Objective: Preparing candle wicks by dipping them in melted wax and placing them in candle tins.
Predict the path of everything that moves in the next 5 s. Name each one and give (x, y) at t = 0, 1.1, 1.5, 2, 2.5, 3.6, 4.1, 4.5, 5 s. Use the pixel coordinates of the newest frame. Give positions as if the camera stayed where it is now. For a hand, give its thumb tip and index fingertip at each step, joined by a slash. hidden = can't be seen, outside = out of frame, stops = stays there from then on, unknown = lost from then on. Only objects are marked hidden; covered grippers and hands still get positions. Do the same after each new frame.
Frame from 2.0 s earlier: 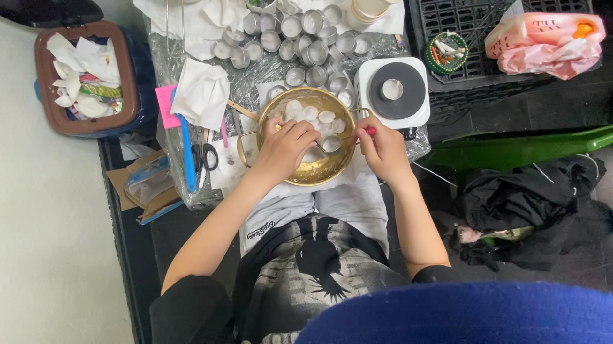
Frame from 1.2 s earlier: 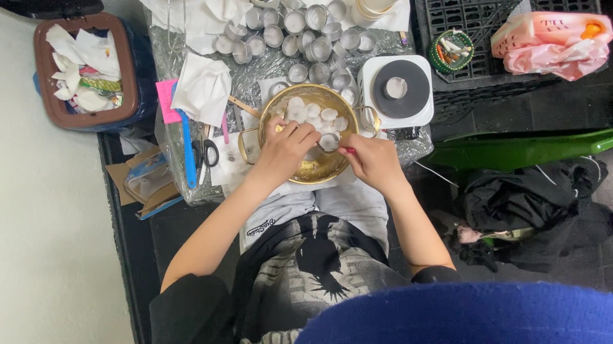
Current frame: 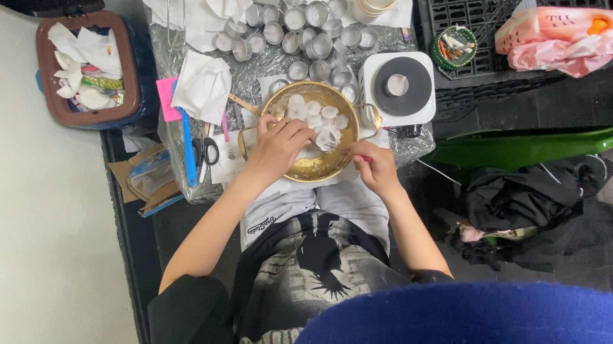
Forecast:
pink-handled metal pick: (356, 157) (371, 148) (356, 156) (350, 157) (349, 156) (342, 124) (352, 135) (345, 138) (343, 144)
metal tweezers: (313, 143) (298, 119) (300, 121) (284, 116) (278, 120) stops
small aluminum candle tin: (326, 140) (320, 116) (321, 116) (300, 106) (292, 105) stops
left hand: (308, 143)/(311, 135) (292, 121)/(299, 119) (292, 123)/(299, 122) (278, 119)/(283, 124) (272, 118)/(277, 124) (271, 125)/(276, 129) (270, 126)/(274, 129) (271, 126)/(275, 128) (267, 121)/(273, 119)
right hand: (354, 153)/(349, 154) (376, 145)/(370, 146) (360, 153)/(353, 154) (353, 154)/(348, 154) (353, 155)/(348, 154) (340, 120)/(337, 120) (356, 136)/(352, 132) (349, 142)/(346, 139) (346, 147)/(344, 143)

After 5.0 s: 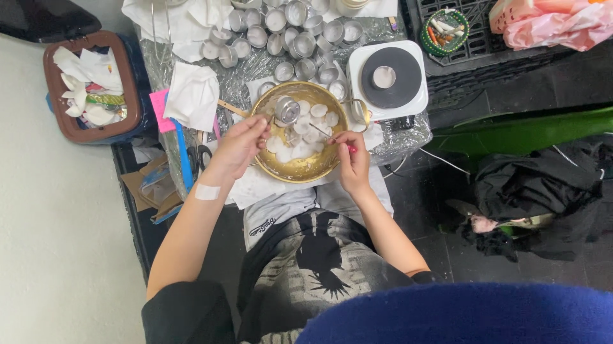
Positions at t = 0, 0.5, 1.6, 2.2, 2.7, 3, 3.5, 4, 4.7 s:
pink-handled metal pick: (338, 141) (336, 146) (403, 77) (409, 65) (413, 71) (414, 73) (411, 66) (405, 67) (420, 74)
metal tweezers: (270, 120) (253, 67) (289, 151) stops
small aluminum candle tin: (286, 110) (266, 64) (260, 72) stops
left hand: (262, 122)/(269, 120) (248, 71)/(247, 67) (291, 154)/(289, 147) stops
right hand: (342, 143)/(339, 140) (340, 149)/(337, 146) (405, 70)/(401, 75) (411, 54)/(406, 64) (416, 61)/(410, 70) (418, 63)/(413, 71) (412, 56)/(408, 66) (406, 58)/(403, 68) (425, 64)/(416, 69)

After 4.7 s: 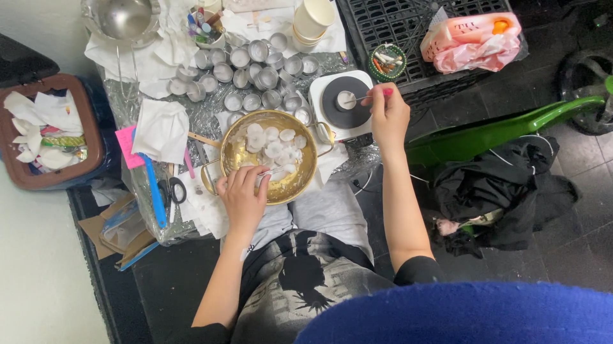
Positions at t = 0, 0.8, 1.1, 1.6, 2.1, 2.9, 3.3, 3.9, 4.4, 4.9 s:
pink-handled metal pick: (374, 96) (373, 104) (370, 104) (381, 94) (373, 90) (377, 96) (374, 104) (380, 104) (379, 108) (356, 121)
metal tweezers: (267, 173) (271, 174) (278, 169) (334, 107) (338, 109) hidden hidden hidden hidden (307, 128)
small aluminum candle tin: (347, 99) (349, 103) (349, 103) (349, 103) (348, 105) (349, 109) (350, 108) (349, 109) (348, 110) (323, 131)
left hand: (269, 178)/(266, 171) (270, 178)/(267, 173) (275, 173)/(273, 168) (329, 109)/(329, 102) (327, 110)/(334, 98) (329, 110)/(336, 99) (330, 110)/(337, 100) (330, 112)/(336, 102) (330, 112)/(337, 102) (298, 132)/(304, 123)
right hand: (377, 87)/(371, 92) (372, 97)/(369, 106) (369, 98)/(365, 104) (381, 87)/(376, 93) (374, 82)/(370, 90) (377, 87)/(374, 97) (375, 95)/(371, 106) (382, 94)/(376, 104) (381, 99)/(374, 108) (356, 110)/(352, 121)

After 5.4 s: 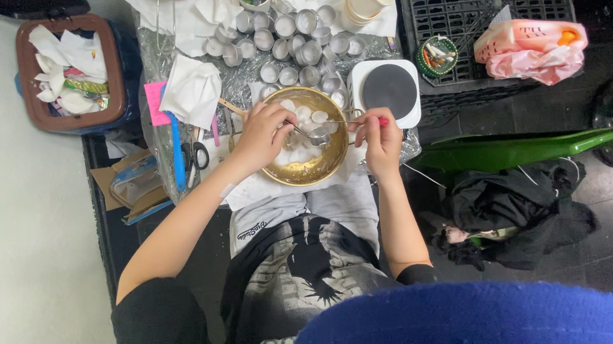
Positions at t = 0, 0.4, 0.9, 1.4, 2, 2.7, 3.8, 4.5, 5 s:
pink-handled metal pick: (364, 122) (388, 138) (357, 154) (366, 153) (368, 164) (355, 153) (362, 157) (333, 171) (359, 160)
metal tweezers: (299, 131) (293, 128) (296, 129) (296, 139) (304, 149) (304, 150) (285, 125) (274, 133) (267, 139)
small aluminum candle tin: (319, 136) (311, 115) (315, 119) (314, 128) (319, 140) (318, 142) (301, 117) (326, 71) (325, 69)
left hand: (290, 129)/(292, 125) (286, 131)/(294, 129) (290, 134)/(295, 131) (281, 139)/(288, 132) (296, 158)/(295, 150) (297, 157)/(295, 153) (279, 127)/(281, 121) (293, 70)/(303, 56) (260, 143)/(258, 138)
right hand: (372, 116)/(362, 119) (401, 135)/(389, 138) (368, 150)/(358, 153) (377, 152)/(368, 152) (376, 166)/(372, 161) (354, 152)/(352, 148) (365, 158)/(361, 155) (339, 175)/(335, 171) (366, 159)/(359, 157)

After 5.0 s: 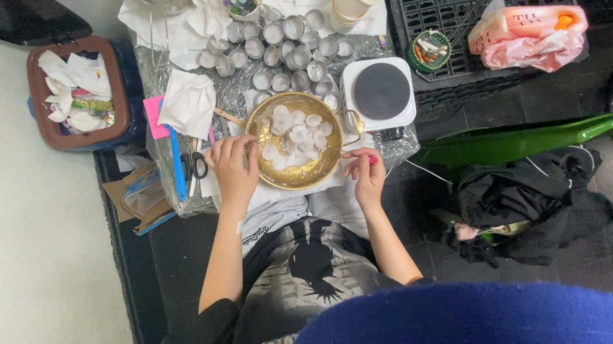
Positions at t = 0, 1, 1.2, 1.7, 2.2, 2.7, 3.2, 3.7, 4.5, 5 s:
pink-handled metal pick: (357, 157) (373, 156) (366, 152) (375, 152) (364, 161) (350, 162) (345, 163) (343, 165) (341, 165) (368, 153)
metal tweezers: (262, 140) (262, 140) (263, 140) (263, 139) (260, 140) (282, 125) (280, 135) (222, 72) (222, 67) (274, 138)
left hand: (255, 145)/(253, 141) (260, 143)/(255, 138) (259, 144)/(255, 137) (260, 143)/(255, 137) (259, 145)/(254, 139) (280, 133)/(276, 125) (280, 140)/(277, 133) (219, 76)/(213, 72) (221, 75)/(216, 72) (265, 139)/(265, 131)
right hand: (364, 155)/(357, 154) (385, 152)/(375, 154) (376, 149)/(370, 151) (384, 149)/(377, 152) (371, 159)/(366, 160) (352, 159)/(348, 158) (349, 162)/(343, 160) (348, 165)/(343, 164) (346, 166)/(341, 165) (374, 152)/(366, 152)

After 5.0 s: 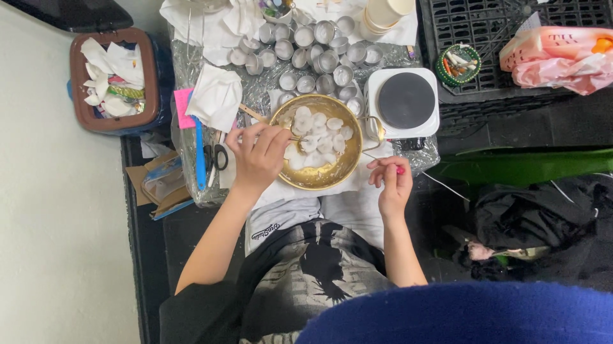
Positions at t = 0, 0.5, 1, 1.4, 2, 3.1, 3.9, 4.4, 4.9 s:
pink-handled metal pick: (385, 163) (366, 170) (362, 176) (375, 164) (352, 168) (352, 165) (368, 170) (339, 163) (336, 166)
metal tweezers: (294, 140) (244, 85) (269, 69) (299, 150) (306, 161) (291, 151) (307, 148) stops
small aluminum candle tin: (254, 64) (254, 64) (258, 61) (304, 132) (324, 156) (299, 156) (312, 151) stops
left hand: (285, 140)/(287, 132) (248, 90)/(243, 83) (262, 75)/(261, 67) (296, 148)/(293, 142) (317, 167)/(313, 163) (292, 160)/(295, 157) (308, 152)/(305, 150) stops
right hand: (391, 164)/(384, 162) (372, 170)/(365, 169) (369, 173)/(362, 172) (385, 166)/(375, 164) (354, 169)/(349, 163) (355, 167)/(353, 164) (365, 173)/(364, 164) (342, 165)/(338, 157) (338, 169)/(336, 162)

